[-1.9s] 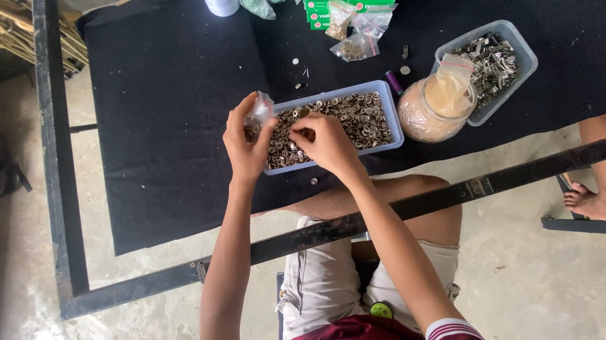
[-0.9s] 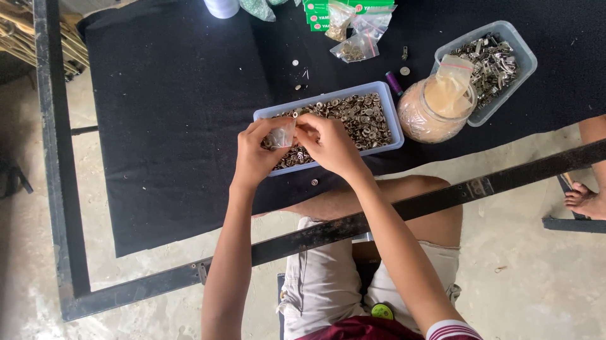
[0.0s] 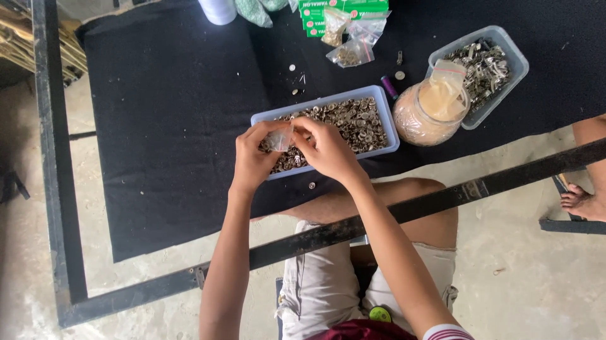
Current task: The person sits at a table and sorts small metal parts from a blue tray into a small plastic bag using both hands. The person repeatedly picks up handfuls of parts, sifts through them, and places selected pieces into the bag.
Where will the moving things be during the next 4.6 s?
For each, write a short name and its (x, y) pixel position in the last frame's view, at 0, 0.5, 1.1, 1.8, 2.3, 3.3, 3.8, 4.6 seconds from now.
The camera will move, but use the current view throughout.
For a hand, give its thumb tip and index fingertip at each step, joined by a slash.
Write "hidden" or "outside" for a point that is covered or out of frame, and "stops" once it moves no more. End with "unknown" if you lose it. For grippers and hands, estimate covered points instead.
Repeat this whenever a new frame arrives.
small clear zip bag: (278, 141) (274, 142) (274, 139) (290, 149) (281, 136) (284, 131) (256, 116) (262, 122)
left hand: (288, 140)/(289, 126) (287, 134)/(288, 128) (285, 131)/(286, 121) (294, 138)/(294, 133) (297, 143)/(287, 132) (306, 152)/(289, 119) (246, 126)/(262, 108) (271, 124)/(262, 106)
right hand: (290, 136)/(283, 125) (297, 137)/(285, 127) (290, 138)/(288, 127) (296, 129)/(294, 125) (296, 130)/(292, 127) (294, 133)/(293, 130) (286, 149)/(289, 132) (286, 146)/(288, 129)

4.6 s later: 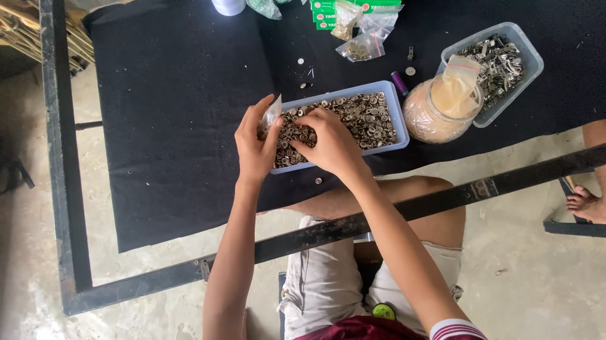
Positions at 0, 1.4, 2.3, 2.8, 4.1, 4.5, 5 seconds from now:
left hand: (280, 117)/(272, 98) (269, 111)/(277, 105) (274, 113)/(280, 104) (275, 116)/(281, 101) (278, 113)/(278, 102) (272, 112)/(276, 102) (266, 112)/(273, 102)
right hand: (294, 140)/(296, 123) (293, 121)/(292, 118) (302, 124)/(294, 116) (292, 130)/(293, 120) stops

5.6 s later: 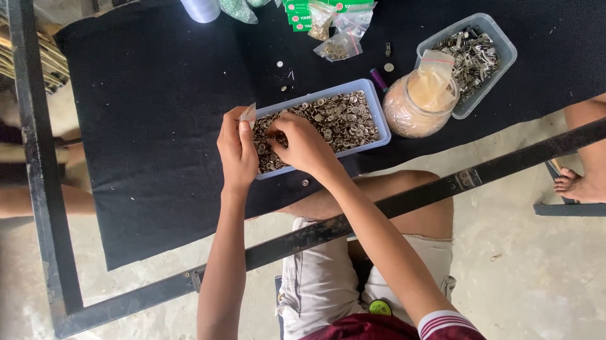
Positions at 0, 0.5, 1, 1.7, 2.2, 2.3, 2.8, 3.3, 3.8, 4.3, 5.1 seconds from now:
small clear zip bag: (247, 116) (246, 118) (250, 120) (254, 124) (257, 125) (256, 124) (212, 124) (228, 116) (231, 117) (246, 126) (248, 125)
left hand: (238, 121)/(249, 108) (250, 120)/(244, 111) (271, 126)/(242, 100) (273, 126)/(256, 106) (279, 133)/(257, 107) (279, 132)/(257, 108) (188, 129)/(210, 108) (221, 123)/(228, 104) (231, 119)/(230, 101) (268, 136)/(245, 105) (266, 134)/(251, 122)
right hand: (271, 143)/(269, 132) (272, 137)/(269, 132) (276, 128)/(270, 123) (278, 119)/(274, 113) (273, 117)/(266, 112) (273, 117)/(265, 111) (266, 137)/(261, 133) (264, 142)/(264, 132) (270, 132)/(263, 123) (276, 118)/(271, 111) (265, 125)/(259, 118)

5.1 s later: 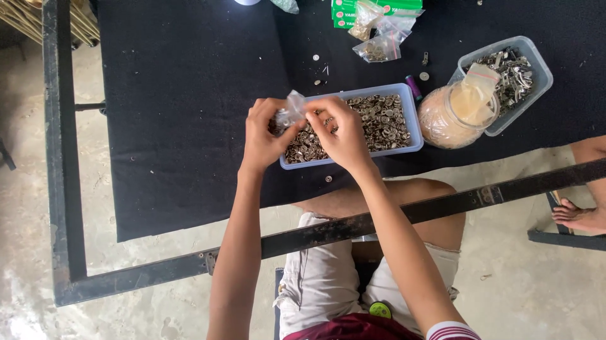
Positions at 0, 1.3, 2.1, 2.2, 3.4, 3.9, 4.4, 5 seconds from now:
small clear zip bag: (290, 111) (282, 110) (278, 107) (278, 107) (258, 103) (253, 97) (267, 106) (262, 103)
left hand: (305, 124)/(292, 109) (302, 115)/(283, 88) (294, 107)/(282, 88) (293, 107)/(282, 88) (267, 104)/(257, 89) (255, 100)/(255, 95) (281, 103)/(260, 87) (252, 107)/(268, 102)
right hand: (309, 113)/(304, 106) (309, 114)/(306, 107) (312, 120)/(306, 107) (311, 120)/(309, 106) (299, 125)/(301, 115) (306, 121)/(302, 116) (313, 110)/(308, 104) (298, 137)/(297, 124)

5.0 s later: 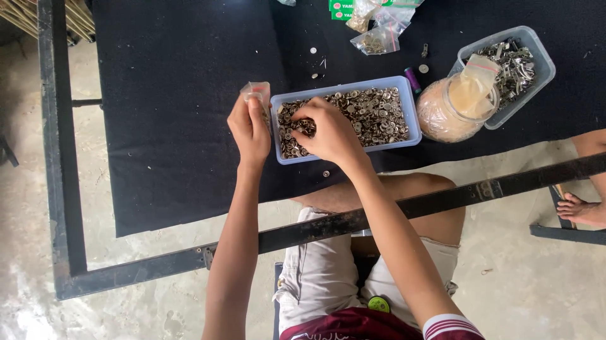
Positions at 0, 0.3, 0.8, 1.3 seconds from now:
small clear zip bag: (257, 97) (272, 105) (281, 108) (287, 114)
left hand: (247, 101)/(263, 97) (272, 105)/(272, 82) (302, 112)/(285, 90) (307, 125)/(293, 97)
right hand: (294, 132)/(292, 119) (289, 135)/(289, 124) (300, 111)/(301, 109) (307, 105)/(303, 99)

